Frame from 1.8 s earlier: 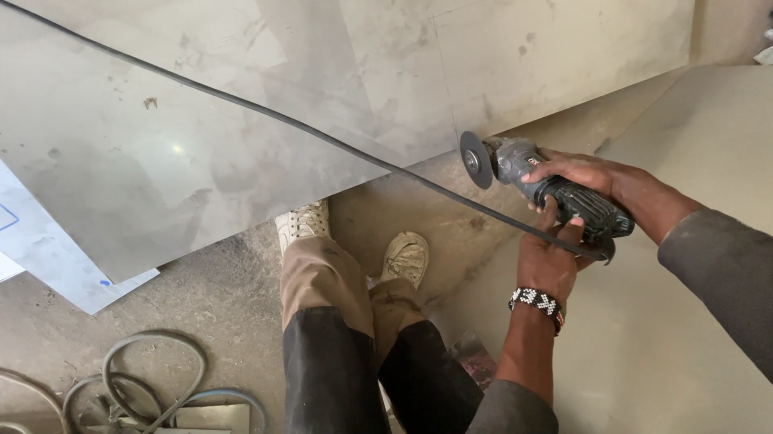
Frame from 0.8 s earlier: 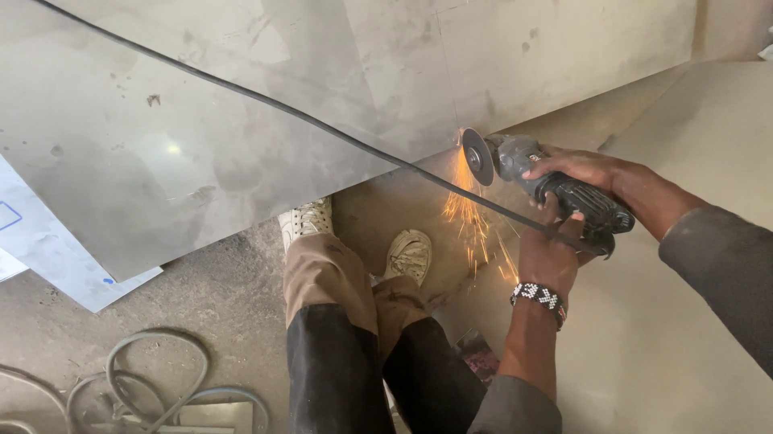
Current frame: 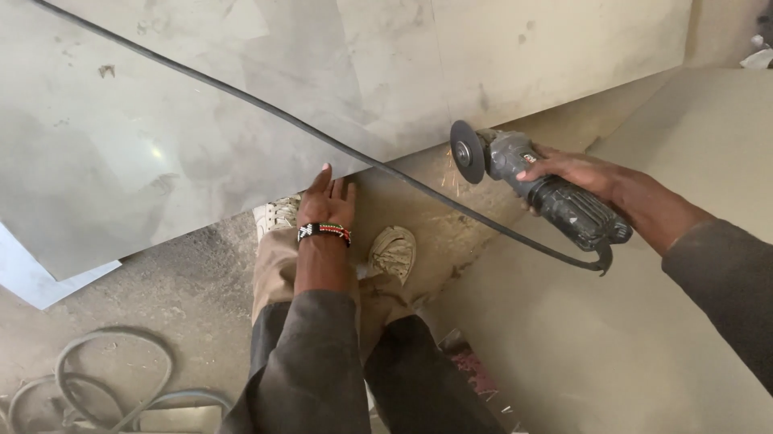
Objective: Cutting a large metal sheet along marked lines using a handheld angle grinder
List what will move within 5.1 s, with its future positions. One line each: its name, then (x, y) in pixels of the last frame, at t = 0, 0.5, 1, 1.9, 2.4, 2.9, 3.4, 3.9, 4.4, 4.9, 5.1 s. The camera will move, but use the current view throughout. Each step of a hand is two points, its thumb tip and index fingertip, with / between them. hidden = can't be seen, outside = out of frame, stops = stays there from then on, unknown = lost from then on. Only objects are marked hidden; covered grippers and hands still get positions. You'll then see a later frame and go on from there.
grey and black angle grinder: (541, 183) (546, 182) (542, 182) (542, 185) (539, 178) (535, 182) (536, 171) (519, 195) (501, 195) (507, 174) (506, 167)
black power cord: (309, 129) (311, 130) (328, 130) (322, 128) (304, 124) (304, 122) (276, 103) outside (175, 91) (231, 133) (232, 119)
large grey metal sheet with blue markings: (308, 82) (304, 82) (305, 79) (305, 79) (307, 77) (306, 77) (311, 69) (297, 57) stops
left hand: (328, 174)/(330, 176) (327, 174)/(327, 174) (327, 179)/(325, 171) (333, 168)/(330, 176) (333, 171)/(330, 178) (334, 172)/(329, 178) (350, 206)/(351, 207) (440, 155)/(435, 114) (530, 188)/(481, 197) (541, 168)/(500, 189) (530, 164)/(497, 188)
right hand: (516, 177)/(508, 154) (523, 175)/(513, 156) (512, 175)/(510, 151) (510, 172)/(517, 150) (503, 171)/(509, 149) (498, 179)/(520, 146) (493, 164)/(511, 140) (479, 172)/(512, 158) (485, 214)/(511, 173) (490, 193)/(509, 161) (494, 175)/(513, 147)

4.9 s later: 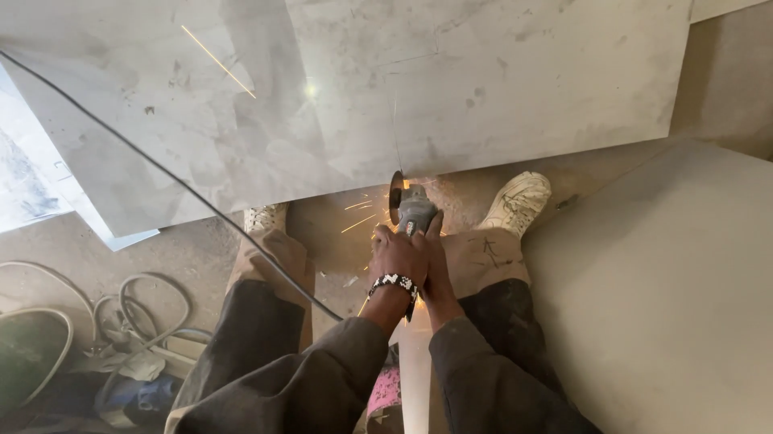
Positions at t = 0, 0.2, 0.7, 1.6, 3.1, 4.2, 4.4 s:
grey and black angle grinder: (415, 229) (416, 223) (415, 216) (409, 206) (409, 202) (411, 197) (411, 195)
black power cord: (179, 181) (180, 172) (184, 171) (184, 171) (186, 169) stops
left hand: (422, 234)/(394, 243) (419, 227)/(399, 240) (429, 228)/(406, 237) (422, 222)/(403, 228) stops
right hand: (408, 240)/(440, 214) (409, 227)/(441, 204) (410, 230)/(441, 196) (404, 216)/(438, 187) (404, 216)/(438, 181) (411, 207)/(436, 179) (409, 204)/(438, 175)

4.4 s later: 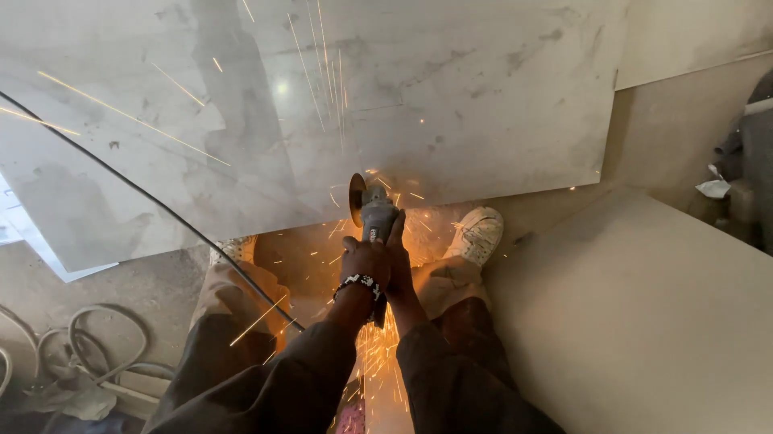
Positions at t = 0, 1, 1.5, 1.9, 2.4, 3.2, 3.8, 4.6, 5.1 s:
grey and black angle grinder: (377, 230) (382, 231) (378, 227) (376, 221) (378, 219) (376, 214) (374, 204) stops
black power cord: (155, 201) (162, 195) (152, 192) (151, 190) (151, 192) (149, 183) (148, 179) stops
left hand: (382, 257)/(375, 258) (387, 240)/(389, 243) (386, 239)/(385, 245) (384, 235)/(383, 241) (381, 231)/(384, 240) (381, 228)/(386, 236) (377, 221)/(382, 228) (375, 219)/(381, 224) (374, 217)/(379, 220)
right hand: (375, 242)/(402, 213) (378, 235)/(399, 209) (378, 239)/(398, 210) (376, 233)/(390, 208) (377, 230)/(392, 204) (376, 227)/(391, 204) (370, 217)/(398, 187) (370, 219)/(393, 188) (367, 217)/(391, 185)

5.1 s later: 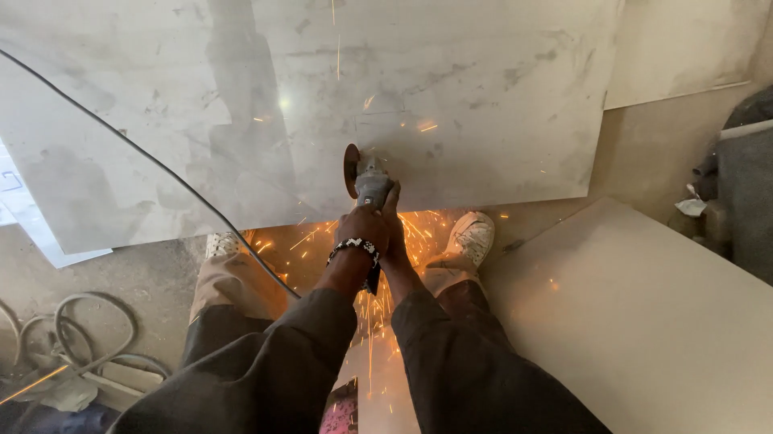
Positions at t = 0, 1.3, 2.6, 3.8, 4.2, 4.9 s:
grey and black angle grinder: (372, 201) (370, 188) (367, 178) (369, 173) (369, 174) (366, 164)
black power cord: (159, 164) (162, 152) (153, 143) (161, 140) (163, 143) (157, 134)
left hand: (376, 213)/(379, 217) (374, 204)/(377, 210) (371, 194)/(377, 201) (372, 186)/(378, 193) (374, 190)/(380, 195) (371, 179)/(376, 187)
right hand: (368, 214)/(392, 185) (366, 205)/(391, 174) (363, 196)/(388, 163) (366, 192)/(393, 157) (366, 194)/(393, 160) (363, 186)/(390, 150)

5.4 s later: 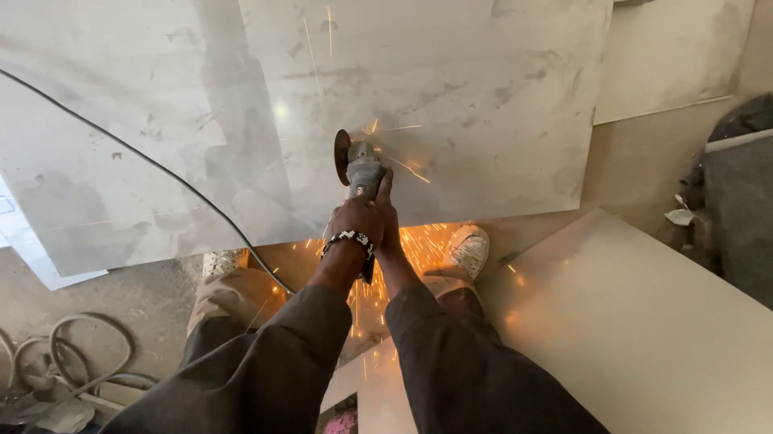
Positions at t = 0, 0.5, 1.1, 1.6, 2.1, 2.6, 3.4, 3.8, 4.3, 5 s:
grey and black angle grinder: (364, 187) (366, 206) (218, 197) outside outside outside outside outside outside outside
black power cord: (159, 166) (148, 186) outside outside hidden outside hidden hidden outside outside
left hand: (369, 207)/(373, 209) (372, 225)/(375, 226) (190, 317)/(203, 239) outside outside outside outside outside outside outside
right hand: (361, 210)/(386, 173) (365, 224)/(392, 185) (161, 182)/(275, 151) outside outside outside unknown

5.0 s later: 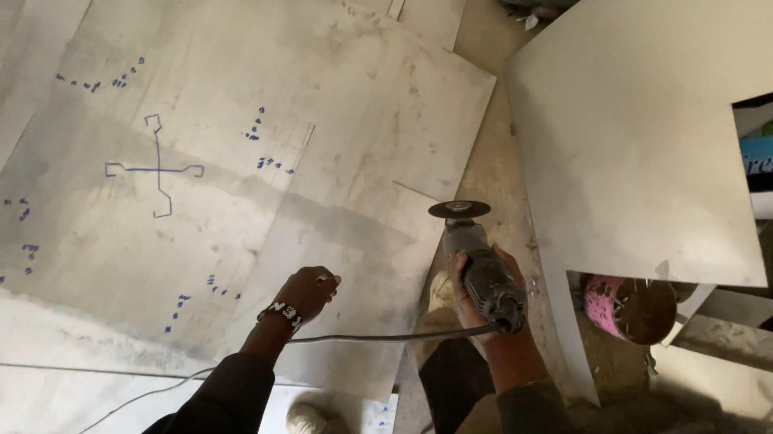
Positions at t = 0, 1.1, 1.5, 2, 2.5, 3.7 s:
grey and black angle grinder: (477, 265) (381, 385) outside (383, 354) hidden (509, 140)
black power cord: (290, 341) (207, 400) (184, 426) (163, 342) hidden (296, 203)
large grey metal sheet with blue markings: (217, 187) (278, 241) (248, 248) (240, 202) (231, 195) (231, 195)
left hand: (338, 279)/(335, 285) (254, 359)/(252, 366) (235, 360)/(235, 366) (244, 366)/(246, 376) (256, 400)/(248, 382) (260, 196)/(235, 213)
right hand: (494, 241)/(472, 245) (386, 367)/(367, 368) outside (386, 341)/(367, 351) unknown

